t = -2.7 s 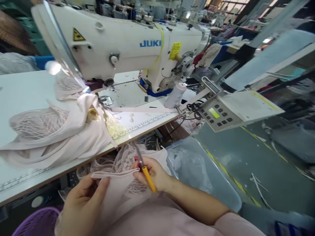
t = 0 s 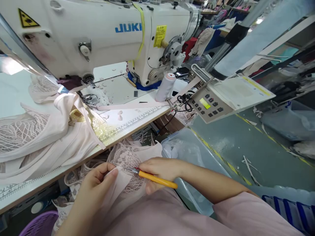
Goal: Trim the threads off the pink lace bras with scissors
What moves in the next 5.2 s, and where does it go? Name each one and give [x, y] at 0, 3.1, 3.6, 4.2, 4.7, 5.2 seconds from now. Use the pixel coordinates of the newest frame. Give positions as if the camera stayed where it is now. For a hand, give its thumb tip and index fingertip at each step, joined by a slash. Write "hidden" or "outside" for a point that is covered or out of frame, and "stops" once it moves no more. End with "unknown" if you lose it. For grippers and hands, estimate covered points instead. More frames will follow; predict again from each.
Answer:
red and yellow scissors: [145, 175] [190, 133] [66, 115] [103, 213] [129, 212] [133, 203]
pink lace bra: [123, 187] hidden [119, 161] stops
pink lace bra: [44, 141] [44, 141] [54, 143] [31, 227] [104, 209] [108, 209]
right hand: [144, 200]/[150, 178] [176, 134]/[194, 140] [71, 122]/[71, 118] outside/[114, 220] outside/[125, 227] [118, 226]/[126, 218]

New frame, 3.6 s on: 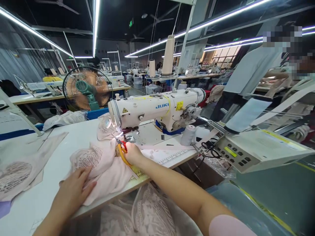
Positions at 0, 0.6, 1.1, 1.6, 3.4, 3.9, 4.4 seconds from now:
red and yellow scissors: [122, 148] outside outside [181, 229] [171, 214] [175, 204] [172, 204]
pink lace bra: [101, 169] outside outside outside outside outside [148, 233]
right hand: [123, 153]/[124, 151] outside outside outside [156, 219]/[168, 215] [164, 214]/[168, 211] [165, 213]/[174, 209]

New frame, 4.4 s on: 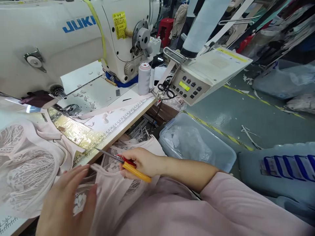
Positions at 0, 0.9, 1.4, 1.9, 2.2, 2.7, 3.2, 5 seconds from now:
red and yellow scissors: [127, 166] [127, 175] [127, 177] [142, 174] [140, 175] [141, 175] [141, 173] [191, 123]
pink lace bra: [113, 193] [110, 203] [111, 205] [122, 194] [120, 194] [121, 197] [121, 196] [96, 194]
left hand: [94, 188]/[90, 169] [108, 173]/[108, 176] [104, 177]/[103, 179] [109, 177]/[110, 184] [108, 177]/[108, 183] [108, 179]/[107, 184] [107, 179]/[105, 186] unknown
right hand: [120, 178]/[130, 169] [114, 187]/[129, 178] [119, 190]/[131, 178] [142, 198]/[146, 176] [138, 200]/[145, 178] [137, 200]/[147, 177] [136, 189]/[148, 174] [162, 129]/[171, 132]

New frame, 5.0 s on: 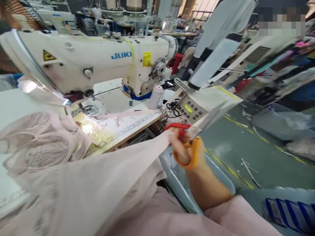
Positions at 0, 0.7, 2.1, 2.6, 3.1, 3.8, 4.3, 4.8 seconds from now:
red and yellow scissors: [191, 136] [117, 135] hidden [124, 205] [126, 198] [114, 163] [109, 159] [122, 176]
pink lace bra: [98, 187] [116, 161] stops
pink lace bra: [44, 141] [44, 141] hidden [86, 227] [84, 218] [73, 226] [89, 200] [102, 198]
right hand: [168, 137]/[174, 141] [113, 140]/[119, 139] unknown

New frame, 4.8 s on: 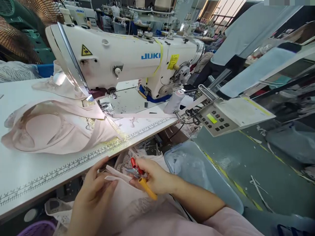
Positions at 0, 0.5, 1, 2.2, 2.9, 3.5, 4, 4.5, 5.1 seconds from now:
red and yellow scissors: [141, 179] [142, 178] [147, 180] [162, 161] [150, 170] [145, 174] [154, 174] [156, 181] [154, 179]
pink lace bra: [125, 200] [126, 200] [125, 199] [139, 188] [130, 190] [130, 191] [137, 195] [134, 193] [133, 192]
left hand: [113, 179]/[119, 183] [115, 177]/[107, 178] [110, 176]/[103, 165] [121, 170]/[117, 155] [113, 169]/[109, 159] [131, 169]/[129, 173] [139, 172]/[134, 178] [132, 170]/[129, 178] [131, 167]/[126, 176]
right hand: [130, 184]/[138, 178] [134, 183]/[138, 178] [132, 196]/[139, 178] [146, 168]/[150, 163] [137, 174]/[147, 170] [135, 184]/[142, 172] [145, 194]/[146, 178] [154, 206]/[158, 188] [153, 194]/[161, 183]

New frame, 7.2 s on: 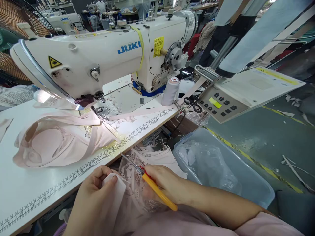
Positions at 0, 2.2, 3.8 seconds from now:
red and yellow scissors: [148, 179] hidden [11, 149]
pink lace bra: [121, 203] [130, 199] [130, 199]
pink lace bra: [59, 140] [66, 144] outside
left hand: [117, 174]/[111, 180] [35, 154]/[34, 145] unknown

